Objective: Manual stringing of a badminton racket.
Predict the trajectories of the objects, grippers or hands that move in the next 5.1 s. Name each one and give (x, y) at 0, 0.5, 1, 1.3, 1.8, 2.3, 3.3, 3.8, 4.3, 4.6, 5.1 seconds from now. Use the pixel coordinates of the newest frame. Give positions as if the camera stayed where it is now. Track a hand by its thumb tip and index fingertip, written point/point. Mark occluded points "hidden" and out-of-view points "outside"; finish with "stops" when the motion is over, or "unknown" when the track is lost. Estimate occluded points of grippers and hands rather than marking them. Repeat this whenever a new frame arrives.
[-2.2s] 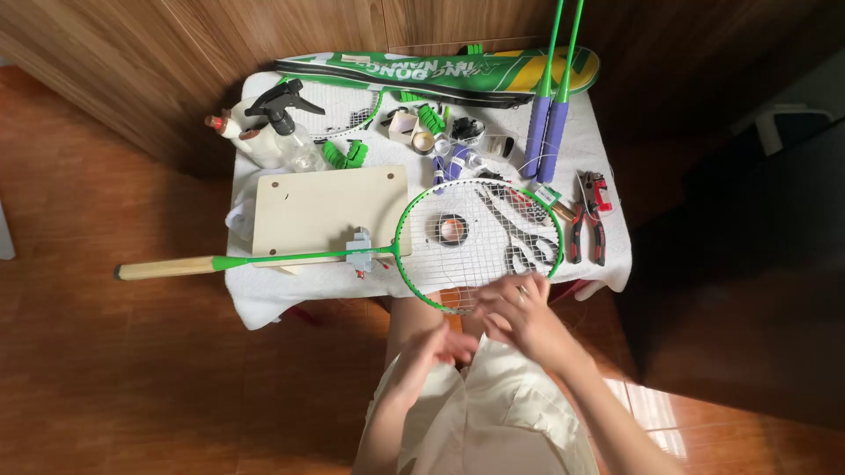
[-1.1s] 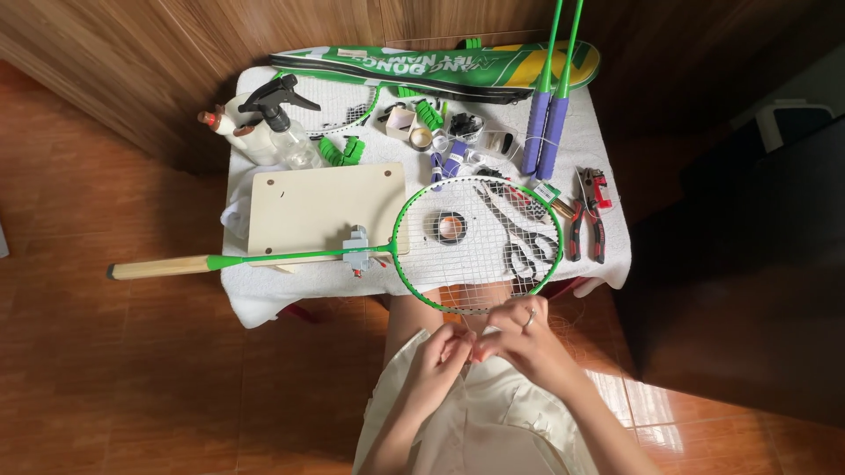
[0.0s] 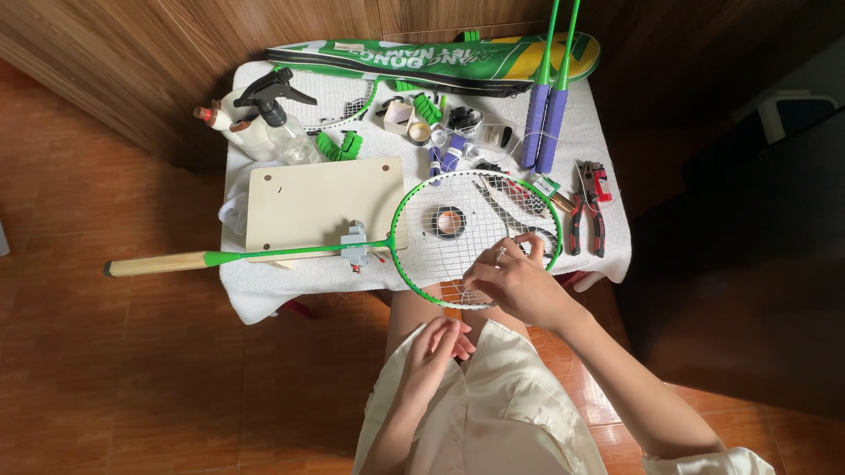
thin white racket string: (463, 310) (466, 307) (458, 342) (457, 323) (483, 331) (484, 334) (464, 339) (481, 328) (492, 332) (472, 328) (522, 353)
left hand: (454, 325)/(467, 332) (462, 313)/(470, 314) (459, 361)/(461, 368) (456, 354)/(440, 318) (461, 300)/(485, 312) (456, 301)/(481, 316) (451, 302)/(463, 314) (453, 300)/(484, 312) (456, 301)/(478, 317) stops
right hand: (474, 291)/(470, 286) (468, 302)/(466, 297) (491, 340)/(484, 345) (462, 329)/(451, 342) (501, 358)/(502, 354) (651, 417)/(646, 417) (457, 323)/(455, 332) (589, 408)/(589, 398) (652, 423)/(648, 408) (485, 334)/(481, 319) (588, 401)/(585, 396)

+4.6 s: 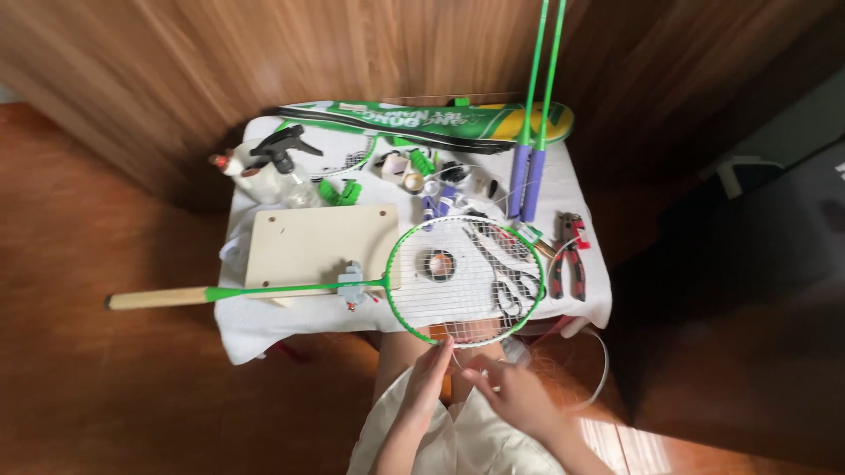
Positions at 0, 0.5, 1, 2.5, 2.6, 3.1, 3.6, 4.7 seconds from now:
thin white racket string: (461, 367) (511, 393) (471, 381) (480, 374) (481, 373) (465, 367) (472, 383) (457, 350)
left hand: (446, 341)/(463, 346) (444, 343)/(461, 353) (447, 342)/(464, 355) (447, 344)/(467, 355) (448, 344)/(468, 355) (444, 343)/(466, 353) (441, 338)/(469, 350) (448, 363)/(458, 368)
right hand: (474, 372)/(470, 358) (577, 445)/(575, 440) (734, 469)/(716, 458) unknown

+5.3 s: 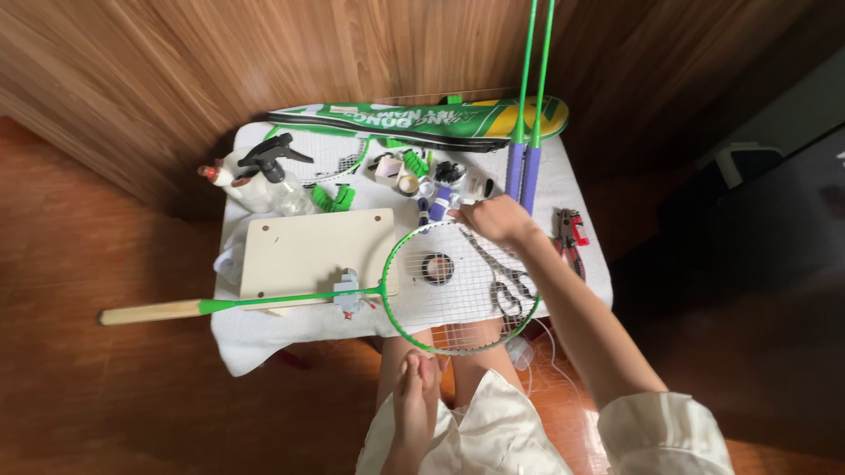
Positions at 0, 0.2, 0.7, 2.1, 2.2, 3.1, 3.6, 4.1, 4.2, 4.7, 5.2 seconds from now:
thin white racket string: (444, 364) (442, 364) (452, 370) (448, 372) (449, 372) (450, 373) (443, 372) (447, 370) (447, 372) (456, 385) (468, 399)
left hand: (410, 353)/(421, 375) (409, 350)/(417, 372) (415, 337)/(419, 361) (410, 338)/(417, 364) (410, 338)/(417, 363) (410, 341)/(417, 366) (416, 359)/(430, 375) (423, 378)/(438, 394) (423, 375)/(439, 394) (474, 437)/(471, 435) (421, 430)/(415, 402)
right hand: (450, 219)/(480, 228) (449, 218)/(477, 226) (454, 280)/(460, 274) (444, 276)/(446, 273) (443, 274)/(445, 271) (440, 242)/(442, 240) (459, 220)/(475, 230) (459, 222)/(484, 230) (459, 224)/(485, 231) (501, 299)/(505, 303) (481, 396)/(480, 404)

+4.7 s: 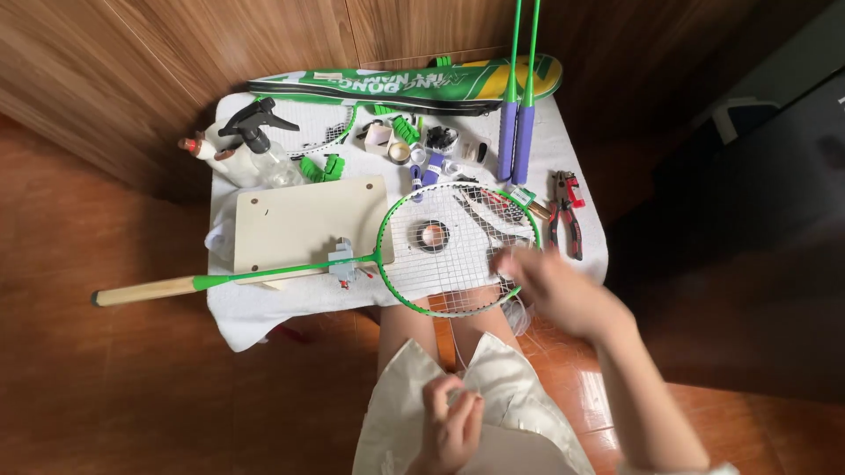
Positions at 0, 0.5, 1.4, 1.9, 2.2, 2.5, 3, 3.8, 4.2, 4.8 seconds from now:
thin white racket string: (458, 354) (470, 366) (455, 366) (453, 368) (452, 368) (452, 370) (454, 368) (445, 356) stops
left hand: (478, 403)/(475, 401) (425, 399)/(417, 372) (395, 336)/(401, 315) (398, 336)/(409, 322) (404, 338)/(416, 326) (407, 336)/(421, 327) (410, 335)/(425, 326) (425, 318)/(440, 320) stops
right hand: (501, 264)/(505, 268) (484, 363)/(483, 370) (450, 353)/(457, 364) (449, 351)/(454, 361) (451, 353)/(455, 363) (450, 352)/(455, 360) (451, 346)/(457, 356) (446, 337)/(451, 340) (450, 336)/(456, 340) (448, 334)/(457, 332)

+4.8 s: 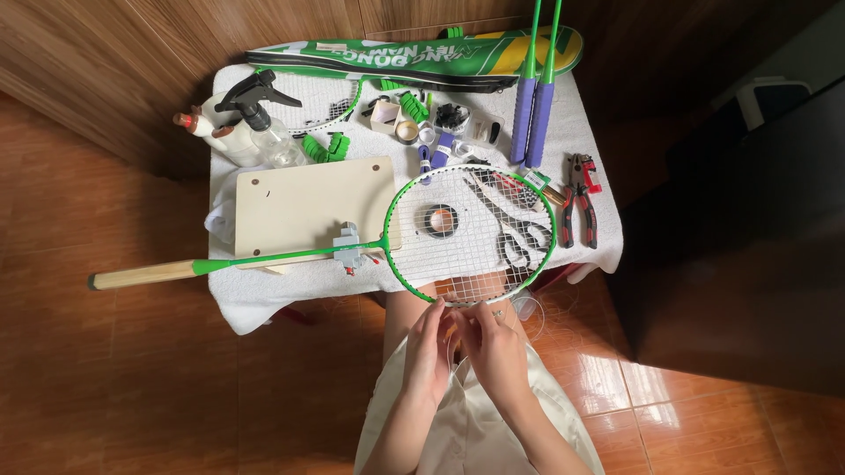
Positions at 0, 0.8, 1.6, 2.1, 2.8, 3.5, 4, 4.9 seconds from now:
left hand: (438, 304)/(452, 301) (434, 301)/(441, 291) (431, 289)/(438, 282) (431, 291)/(439, 284) (433, 292)/(439, 288) (433, 293)/(440, 281) (430, 293)/(439, 285) (423, 278)/(424, 274)
right hand: (457, 321)/(467, 319) (449, 275)/(447, 267) (450, 282)/(451, 265) (454, 283)/(453, 269) (454, 284)/(452, 273) (445, 293)/(441, 279) (438, 281)/(438, 269) (451, 270)/(451, 257)

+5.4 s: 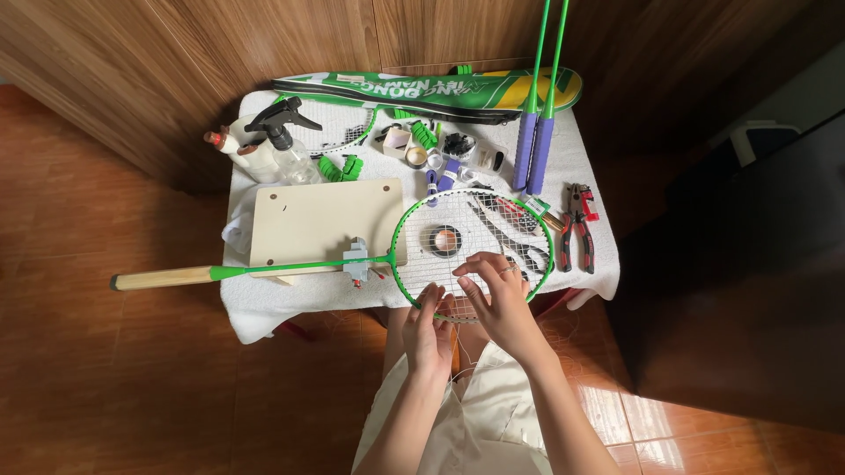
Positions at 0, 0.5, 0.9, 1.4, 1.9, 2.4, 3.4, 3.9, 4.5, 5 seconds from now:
right hand: (460, 285)/(459, 275) (459, 285)/(456, 276) (450, 288)/(450, 276) (451, 284)/(451, 275) (453, 284)/(450, 276) (448, 282)/(440, 274) (435, 267)/(440, 245) (439, 267)/(442, 250) (444, 262)/(443, 252) (434, 278)/(427, 270)

